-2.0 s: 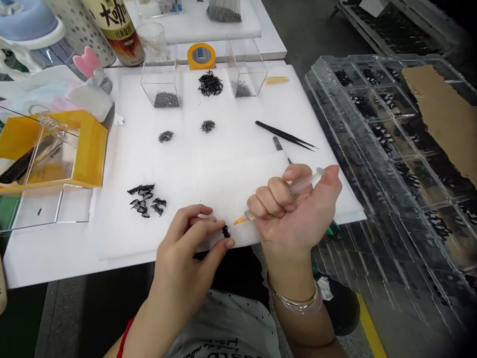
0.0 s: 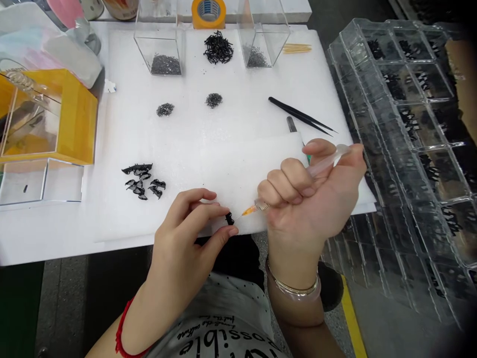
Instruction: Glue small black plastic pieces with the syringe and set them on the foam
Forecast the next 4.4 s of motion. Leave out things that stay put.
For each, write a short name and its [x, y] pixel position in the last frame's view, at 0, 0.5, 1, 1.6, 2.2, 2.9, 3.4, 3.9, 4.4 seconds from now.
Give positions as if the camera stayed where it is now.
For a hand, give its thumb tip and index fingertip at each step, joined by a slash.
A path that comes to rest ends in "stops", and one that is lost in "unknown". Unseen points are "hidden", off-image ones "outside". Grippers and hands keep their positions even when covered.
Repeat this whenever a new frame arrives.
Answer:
clear syringe with orange tip: [302, 177] [295, 179] [295, 180] [300, 182] [298, 180] [287, 184] [335, 188] [332, 172] [295, 181]
small black plastic piece: [230, 219] [229, 219] [229, 219] [230, 219] [114, 208] stops
small black plastic piece: hidden hidden hidden hidden hidden [134, 194] [223, 214] [223, 214] [220, 219]
left hand: [225, 221]/[226, 212] [226, 221]/[227, 212] [225, 221]/[227, 212] [225, 221]/[227, 212] [124, 209]/[117, 199] [127, 198]/[132, 198] [200, 214]/[220, 210] [226, 216]/[218, 215] [219, 226]/[220, 217]
right hand: [399, 130]/[324, 153] [392, 130]/[321, 157] [394, 134]/[318, 159] [393, 133]/[322, 160] [338, 131]/[305, 148] [352, 129]/[301, 152] [399, 140]/[398, 165] [460, 117]/[388, 144] [367, 146]/[324, 129]

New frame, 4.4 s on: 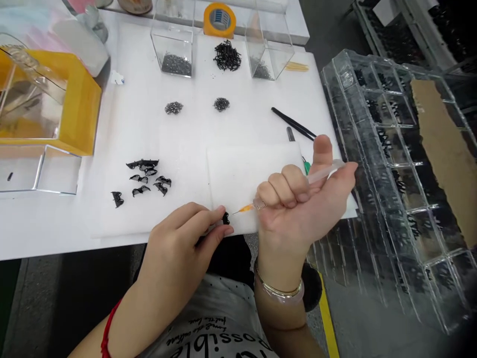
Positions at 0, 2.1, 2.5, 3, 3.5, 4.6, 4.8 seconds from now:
clear syringe with orange tip: [298, 185] [350, 220] [294, 183] [292, 184] [292, 183] [286, 182] [284, 182]
small black plastic piece: [226, 218] [227, 218] [227, 218] [227, 219] [227, 219] [117, 197] [119, 199]
left hand: [224, 225]/[226, 215] [225, 225]/[222, 224] [226, 226]/[221, 220] [226, 226]/[220, 223] [226, 227]/[222, 224] [112, 214]/[115, 205] [101, 215]/[106, 198]
right hand: [361, 159]/[330, 141] [469, 206]/[396, 203] [351, 150]/[317, 143] [352, 147]/[314, 146] [356, 144]/[312, 146] [312, 147]/[293, 147] [313, 143]/[296, 146]

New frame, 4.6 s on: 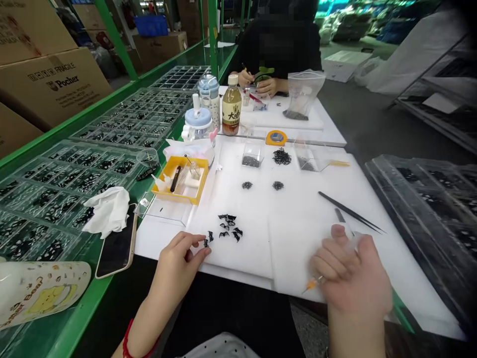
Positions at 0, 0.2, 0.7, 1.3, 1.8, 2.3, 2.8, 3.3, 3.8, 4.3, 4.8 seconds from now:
clear syringe with orange tip: [340, 259] [337, 258] [341, 261] [429, 271] [368, 263] [361, 262] [364, 263] [359, 298] [367, 269] stops
left hand: [207, 246]/[208, 241] [205, 245]/[207, 235] [222, 230]/[226, 237] [296, 271]/[303, 276] [292, 272]/[295, 278] [293, 270]/[298, 275] [295, 273]/[300, 277] [293, 270]/[298, 277] [292, 272]/[298, 274] stops
right hand: [362, 234]/[341, 231] [361, 231]/[344, 231] [369, 235]/[356, 238] outside [416, 251]/[392, 249] [412, 252]/[382, 246] [418, 255]/[384, 250] [422, 336]/[364, 338] [422, 264]/[396, 257] [415, 260]/[390, 258] [414, 259]/[389, 265]

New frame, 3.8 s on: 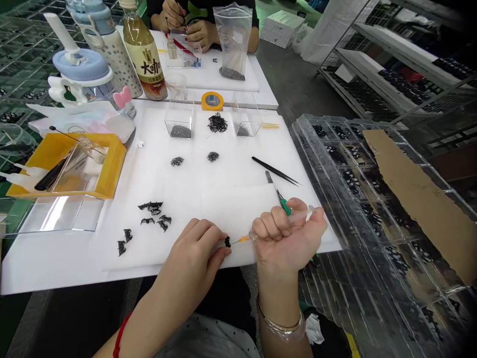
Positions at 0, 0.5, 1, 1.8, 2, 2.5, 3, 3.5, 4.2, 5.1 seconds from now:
clear syringe with orange tip: [280, 223] [277, 224] [279, 226] [268, 228] [268, 228] [274, 227] [295, 229] [272, 216] [263, 214] [269, 205]
small black plastic piece: [227, 242] [227, 242] [226, 241] [179, 238] [149, 239] stops
small black plastic piece: hidden hidden hidden hidden hidden [169, 227] [222, 236] [223, 241] [222, 241] [223, 248]
left hand: [221, 244]/[226, 245] [221, 245]/[225, 246] [222, 246]/[224, 244] [175, 243]/[177, 233] [142, 246]/[137, 236] [171, 231]/[168, 233] [222, 240]/[214, 234] [218, 244]/[217, 243] [220, 244]/[219, 243] [220, 252]/[223, 247]
right hand: [317, 206]/[298, 208] [313, 204]/[293, 210] [313, 204]/[293, 217] [309, 194]/[288, 205] [311, 194]/[286, 203] [311, 200]/[293, 206] [338, 209]/[316, 217] [309, 195]/[285, 207] [304, 194]/[278, 204] [319, 199]/[291, 177]

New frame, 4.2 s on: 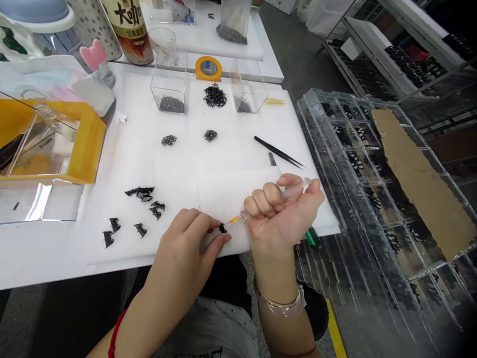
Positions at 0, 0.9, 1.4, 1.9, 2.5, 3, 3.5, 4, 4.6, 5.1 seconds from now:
clear syringe with orange tip: [275, 200] [283, 188] [273, 191] stops
black tweezers: [279, 152] [279, 152] [280, 153] [278, 182] [272, 262] [260, 259] [275, 254] [277, 256] stops
small black plastic piece: [223, 229] [225, 236] [212, 246] [206, 238] stops
left hand: [220, 231]/[220, 231] [221, 240]/[226, 235] [214, 250]/[210, 237] [214, 245]/[199, 238] [214, 243]/[199, 240] stops
right hand: [316, 176]/[290, 188] [337, 182]/[303, 157] [291, 168]/[282, 151] unknown

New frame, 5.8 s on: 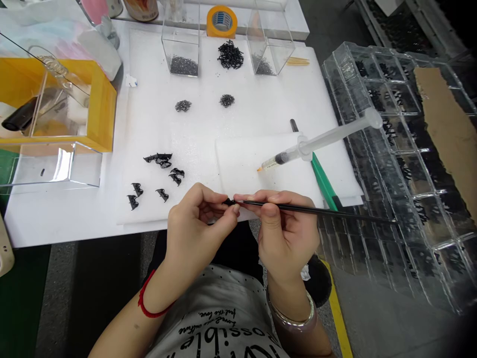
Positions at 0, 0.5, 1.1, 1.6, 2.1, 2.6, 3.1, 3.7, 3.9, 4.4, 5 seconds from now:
clear syringe with orange tip: [322, 140] [322, 140] [322, 140] [322, 140] [322, 140] [322, 140] [319, 139] [323, 159] [315, 162] [318, 161] [362, 169]
black tweezers: [313, 211] [314, 211] [310, 194] [318, 213] [381, 210] [456, 205] [326, 146] stops
small black plastic piece: [230, 202] [229, 202] [230, 203] [232, 203] [233, 202] [239, 192] stops
left hand: [237, 209]/[225, 205] [239, 208]/[225, 205] [237, 209]/[226, 206] [237, 209]/[225, 207] [236, 206]/[227, 206] [239, 201]/[240, 191] [237, 198]/[240, 181] [233, 199]/[238, 190] [232, 199]/[238, 193] stops
right hand: [264, 206]/[273, 199] [263, 205]/[272, 200] [267, 196]/[273, 191] [258, 208]/[267, 199] unknown

